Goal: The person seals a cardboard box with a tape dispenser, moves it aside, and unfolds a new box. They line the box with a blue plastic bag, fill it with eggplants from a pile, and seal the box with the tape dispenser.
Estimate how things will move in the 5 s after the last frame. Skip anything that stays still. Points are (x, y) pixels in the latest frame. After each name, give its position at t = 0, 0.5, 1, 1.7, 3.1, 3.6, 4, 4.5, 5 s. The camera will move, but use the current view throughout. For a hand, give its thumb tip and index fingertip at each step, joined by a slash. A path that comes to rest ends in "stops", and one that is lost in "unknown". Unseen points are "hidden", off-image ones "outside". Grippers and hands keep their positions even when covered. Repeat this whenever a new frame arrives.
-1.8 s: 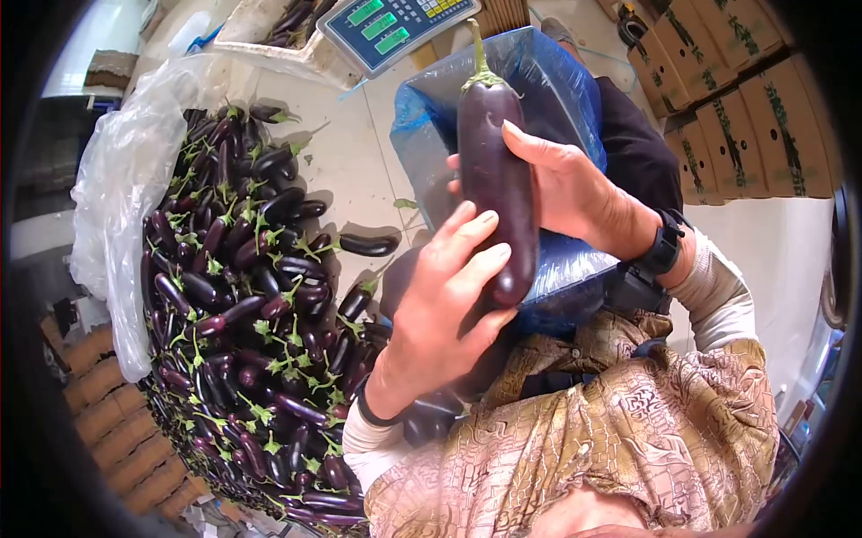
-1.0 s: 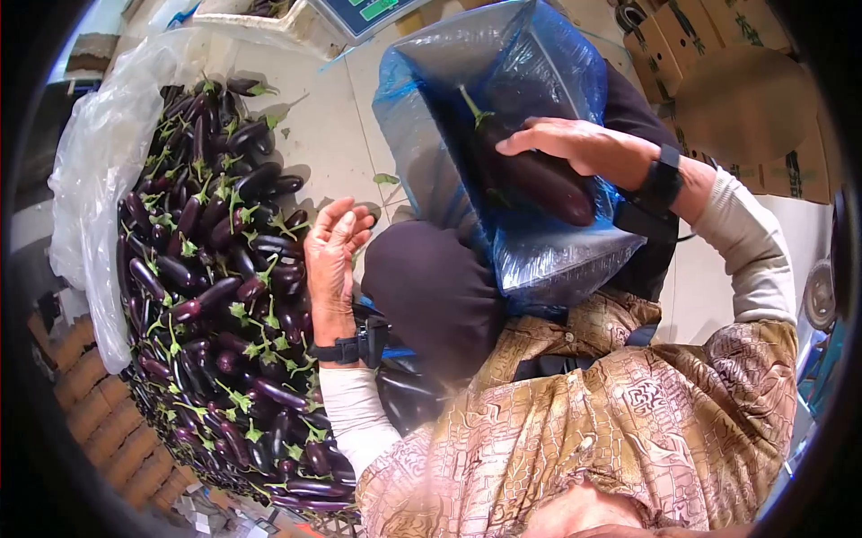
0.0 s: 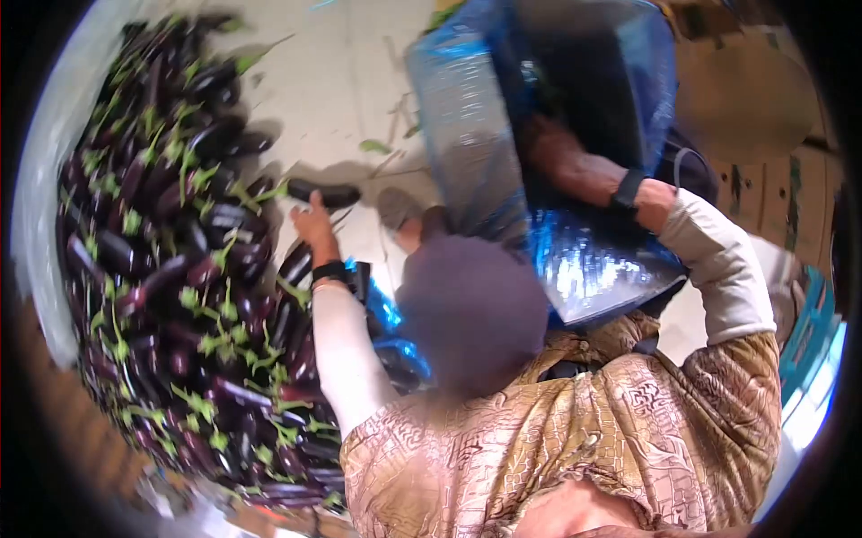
purple eggplant: (325, 192) (338, 175) (605, 137) hidden hidden hidden hidden hidden hidden
purple eggplant: hidden hidden hidden hidden (167, 205) (174, 202) (239, 217) (256, 132) (777, 86)
left hand: (317, 191)/(302, 207) (332, 176)/(308, 151) (570, 125)/(626, 107) (421, 126)/(423, 100) (227, 200)/(227, 198) (210, 182)/(214, 180) (291, 270)/(308, 252) (334, 272)/(339, 255) (446, 290)/(447, 208)
right hand: (535, 153)/(529, 141) (517, 172)/(510, 154) (554, 184)/(548, 177) (559, 177)/(549, 168) (546, 217)/(531, 199) (537, 211)/(523, 198) (542, 200)/(525, 193) (463, 194)/(431, 115) (663, 62)/(622, 37)

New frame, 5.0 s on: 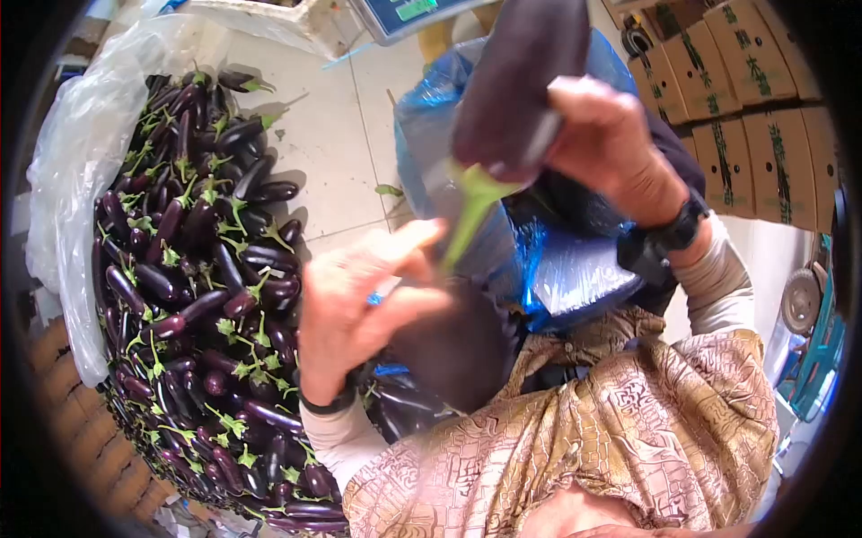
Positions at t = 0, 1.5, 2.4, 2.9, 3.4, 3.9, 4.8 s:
purple eggplant: (523, 83) hidden hidden hidden hidden hidden (515, 164)
purple eggplant: (229, 266) (229, 266) (234, 258) (200, 281) (222, 279) (259, 284) (629, 178)
left hand: (420, 278)/(416, 222) (279, 291)/(276, 285) (257, 270)/(237, 280) (188, 297)/(192, 271) (230, 301)/(222, 257) (307, 281)/(241, 245) (368, 214)/(359, 186)
right hand: (559, 83)/(525, 74) (513, 181)/(507, 162) (503, 192)/(494, 184) (495, 199)/(489, 186) (515, 195)/(514, 179) (533, 188)/(529, 175) (655, 150)/(603, 131)

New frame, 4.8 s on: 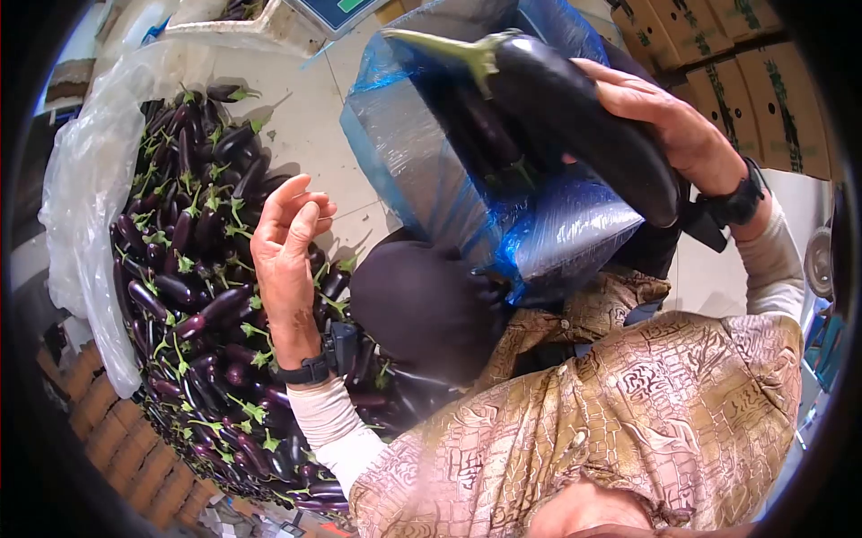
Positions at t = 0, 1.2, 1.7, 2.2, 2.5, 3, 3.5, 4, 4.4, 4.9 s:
purple eggplant: (579, 124) (525, 103) hidden hidden hidden hidden hidden hidden hidden hidden
purple eggplant: (261, 212) (261, 212) (259, 211) (272, 234) (287, 176) (574, 149) (501, 156) (480, 158) (470, 167) (470, 167)
left hand: (312, 204)/(307, 178) (308, 228)/(298, 223) (270, 206)/(247, 227) (284, 271)/(277, 246) (293, 272)/(262, 195) (368, 81)/(370, 7) (341, 221)/(339, 204) (374, 218)/(374, 206) (380, 224)/(382, 213) (396, 230)/(397, 222)
right hand: (600, 84)/(543, 76) (539, 123)/(537, 73) (541, 128)/(534, 73) (540, 122)/(533, 81) (460, 42)/(468, 68) (630, 175)/(594, 143) (496, 158)/(509, 130) (477, 167)/(504, 129) (493, 134)/(483, 115) (470, 103)/(469, 97)

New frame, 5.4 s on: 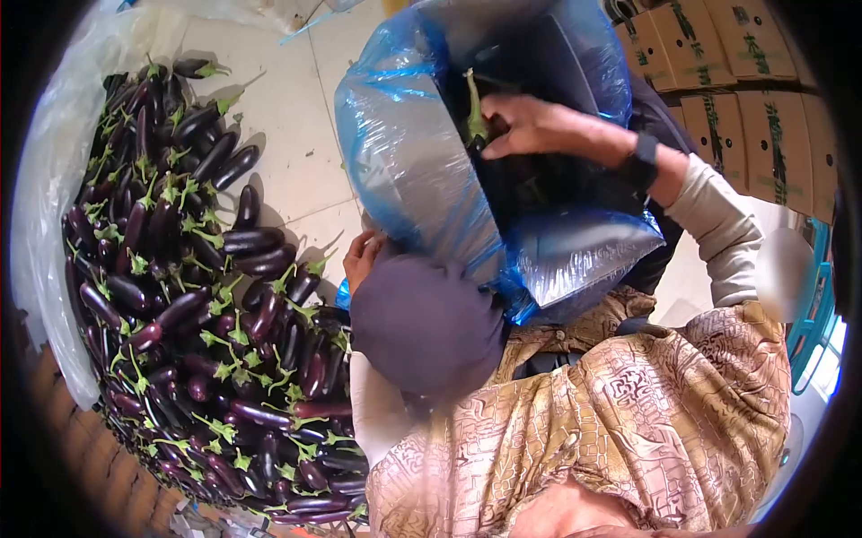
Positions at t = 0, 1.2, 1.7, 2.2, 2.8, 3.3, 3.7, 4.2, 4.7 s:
long purple eggplant: (158, 226) (158, 226) (158, 226) (158, 226) (154, 227) (161, 258) (263, 276) (608, 192) (543, 152)
left hand: (379, 230)/(380, 220) (397, 241)/(397, 233) (400, 249)/(401, 241) (254, 214)/(247, 205) (185, 188)/(174, 181) (104, 310)/(107, 297) (85, 333)/(98, 340) (287, 75)/(313, 59) (315, 183)/(323, 173)
right hand: (490, 147)/(478, 130) (475, 139)/(467, 112) (458, 119)/(461, 92) (481, 130)/(475, 108) (476, 156)/(468, 144) (478, 178)/(464, 154) (440, 200)/(419, 194) (649, 218)/(609, 176) (573, 169)/(543, 163)

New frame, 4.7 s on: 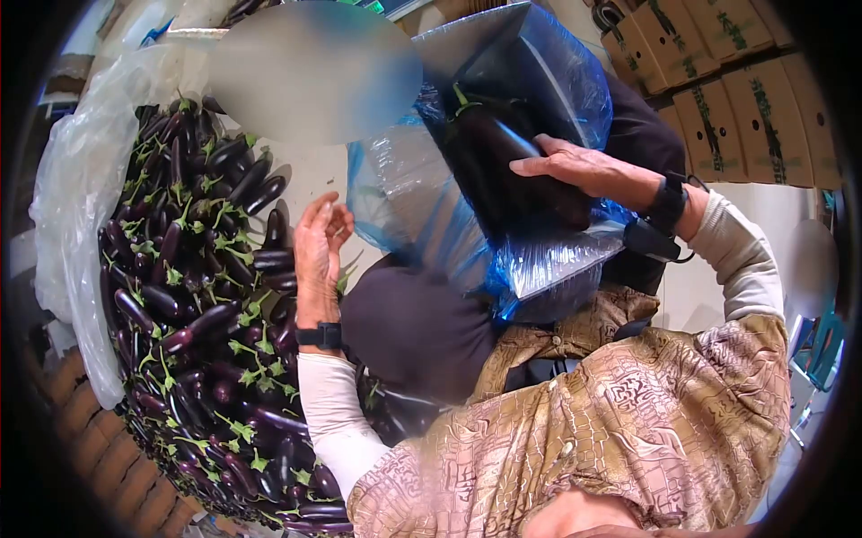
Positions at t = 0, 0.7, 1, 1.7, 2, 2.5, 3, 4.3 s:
purple eggplant: (246, 184) (246, 184) (246, 184) (251, 181) (250, 188) (228, 156) (448, 48) (535, 130)
left hand: (328, 203)/(336, 194) (360, 223)/(367, 213) (355, 221)/(360, 215) (235, 212)/(227, 201) (253, 219)/(249, 221) (241, 223)/(276, 194) (426, 116)/(423, 102) (541, 132)/(510, 100)
right hand: (548, 174)/(518, 171) (506, 182)/(521, 153) (504, 182)/(523, 146) (529, 172)/(526, 150) (524, 162)/(527, 149) (505, 168)/(494, 154) (548, 105)/(479, 91) (635, 148)/(614, 144)

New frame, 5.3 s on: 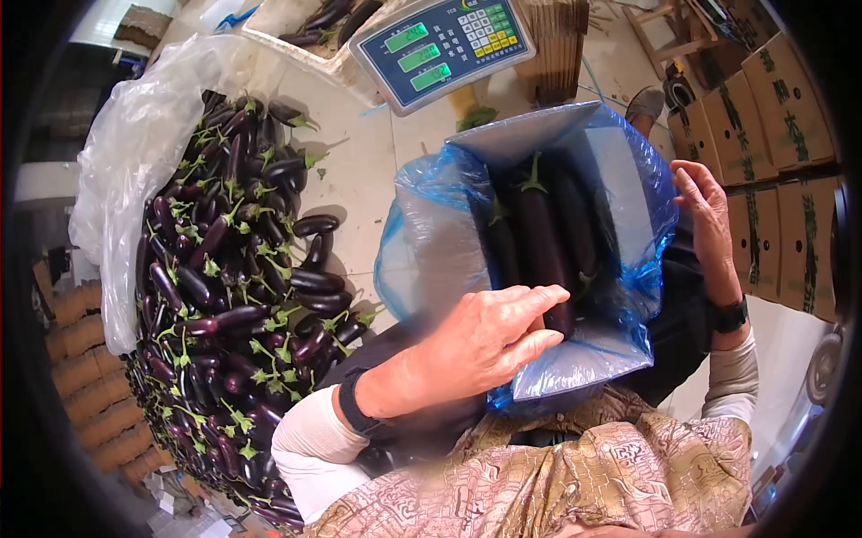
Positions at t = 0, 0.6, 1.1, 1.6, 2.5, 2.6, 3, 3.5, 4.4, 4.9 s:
purple eggplant: (317, 281) (317, 281) (317, 281) (317, 281) (327, 280) (327, 276) (306, 272) (537, 279) (539, 244) (539, 244)
left hand: (554, 341)/(565, 294) (550, 332)/(559, 286) (240, 284)/(244, 265) (322, 333)/(320, 327) (311, 260)/(308, 264) (315, 259)/(302, 256) (279, 287)/(266, 245) (502, 294)/(561, 271) (554, 302)/(579, 259) (498, 249)/(506, 213)
right hand: (682, 171)/(672, 165) (674, 167)/(662, 163) (661, 165)/(652, 163) (657, 182)/(653, 166) (539, 301)/(525, 264) (541, 301)/(525, 264) (550, 294)/(532, 264) (569, 321)/(548, 301) (638, 228)/(635, 209) (668, 178)/(662, 163)

